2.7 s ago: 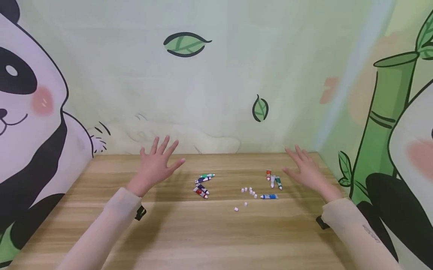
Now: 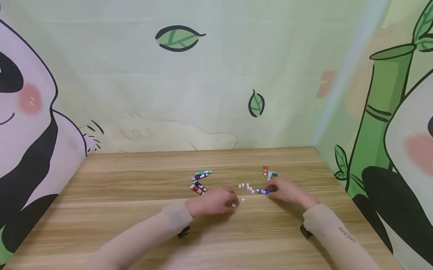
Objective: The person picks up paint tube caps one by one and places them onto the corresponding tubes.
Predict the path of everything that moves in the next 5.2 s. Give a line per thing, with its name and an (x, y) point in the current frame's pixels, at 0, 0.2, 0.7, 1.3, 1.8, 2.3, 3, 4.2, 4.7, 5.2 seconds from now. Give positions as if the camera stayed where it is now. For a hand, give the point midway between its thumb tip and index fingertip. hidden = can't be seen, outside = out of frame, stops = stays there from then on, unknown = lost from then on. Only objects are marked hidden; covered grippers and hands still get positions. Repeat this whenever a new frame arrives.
blue paint tube: (265, 192) (265, 192) (264, 192) (264, 192) (264, 192) (264, 193) (264, 192) (264, 170) (247, 160) (229, 154)
small white tube cap: (233, 205) (234, 205) hidden hidden hidden hidden (205, 134) (196, 136) (199, 138) (208, 138)
left hand: (233, 202) (234, 203) (233, 201) (222, 200) (220, 185) (215, 152) (203, 131) (194, 134) (197, 136) (205, 136)
right hand: (259, 189) (259, 189) (259, 189) (259, 189) (259, 189) (259, 189) (259, 189) (259, 170) (243, 160) (226, 156)

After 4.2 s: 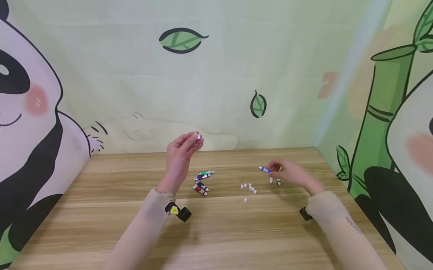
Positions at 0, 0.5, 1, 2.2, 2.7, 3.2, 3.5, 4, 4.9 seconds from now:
blue paint tube: (266, 170) (249, 160) (231, 154) (224, 152) (225, 157) (228, 166) (228, 170) stops
small white tube cap: (199, 137) (202, 138) (211, 139) (216, 146) (215, 152) (218, 163) (217, 167) (214, 169) (214, 169)
left hand: (197, 135) (199, 136) (208, 137) (212, 143) (212, 148) (214, 158) (214, 163) (211, 166) (212, 168)
right hand: (261, 170) (245, 161) (229, 156) (221, 153) (221, 158) (224, 165) (223, 169) stops

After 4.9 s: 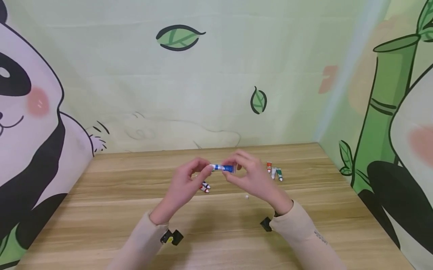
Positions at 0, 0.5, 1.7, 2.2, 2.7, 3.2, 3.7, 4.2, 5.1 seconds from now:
blue paint tube: (225, 168) (225, 170) (225, 170) (224, 171) (225, 170) (222, 171) (222, 171) (222, 174) (215, 168)
small white tube cap: (213, 167) (213, 168) (212, 169) (211, 170) (211, 169) (208, 170) (209, 170) (208, 175) (202, 168)
left hand: (211, 165) (212, 168) (212, 168) (211, 169) (211, 168) (208, 169) (209, 170) (209, 175) (204, 167)

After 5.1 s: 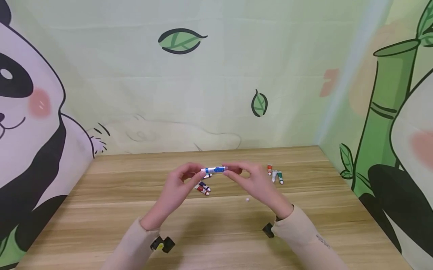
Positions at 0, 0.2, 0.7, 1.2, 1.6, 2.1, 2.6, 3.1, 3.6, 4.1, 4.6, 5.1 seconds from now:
blue paint tube: (216, 170) (212, 170) (209, 169) (203, 169) (191, 160) (178, 154) (170, 159) (167, 164) (166, 169) (166, 171) (169, 172) (171, 172)
small white tube cap: (203, 170) (200, 169) (195, 169) (191, 166) (179, 159) (167, 154) (160, 158) (160, 162) (160, 167) (160, 169) (162, 170) (163, 170)
left hand: (205, 169) (201, 167) (197, 166) (192, 164) (181, 157) (170, 151) (164, 155) (162, 159) (161, 163) (161, 165) (164, 166) (164, 167)
right hand: (220, 168) (221, 168) (216, 169) (211, 169) (223, 163) (234, 161) (243, 162) (256, 163) (269, 166) (273, 173) (274, 177) (274, 177)

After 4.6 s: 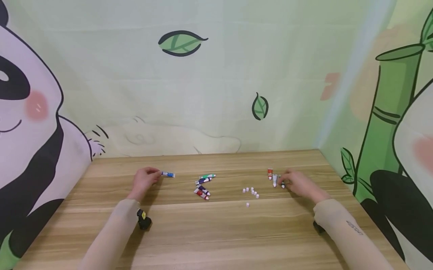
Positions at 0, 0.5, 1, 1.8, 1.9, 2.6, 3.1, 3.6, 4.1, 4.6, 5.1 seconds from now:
dark green paint tube: (282, 182) (286, 183) (288, 184) (291, 192) (291, 193) (287, 203) (280, 208) (272, 210) (270, 210) (278, 197) (277, 180)
small white tube cap: (248, 205) (248, 205) (248, 205) (248, 205) (248, 205) (248, 205) (248, 205) (248, 203) (248, 203) (240, 179) (231, 163)
left hand: (163, 169) (163, 170) (163, 171) (173, 169) (180, 169) (226, 193) (241, 196) (244, 199) (245, 199) (238, 176) (230, 162)
right hand: (274, 181) (275, 181) (276, 181) (279, 188) (279, 190) (276, 199) (269, 202) (263, 204) (261, 204) (266, 192) (264, 176)

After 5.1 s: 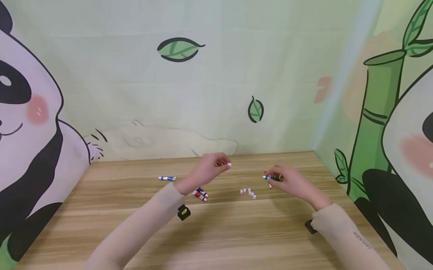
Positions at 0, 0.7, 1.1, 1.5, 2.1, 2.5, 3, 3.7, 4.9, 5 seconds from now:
dark green paint tube: (272, 178) (254, 167) (241, 167) (236, 169) (237, 170) (232, 169) (233, 167) (234, 170) (226, 166) (226, 167)
small white tube cap: (229, 164) (214, 157) (217, 165) (221, 167) (224, 169) (223, 168) (223, 166) (221, 168) (212, 165) (212, 164)
left hand: (227, 163) (213, 158) (215, 164) (219, 167) (224, 168) (222, 167) (223, 166) (220, 168) (213, 164) (212, 164)
right hand: (260, 176) (243, 167) (230, 166) (226, 169) (227, 169) (225, 167) (228, 162) (226, 168) (231, 167) (231, 168)

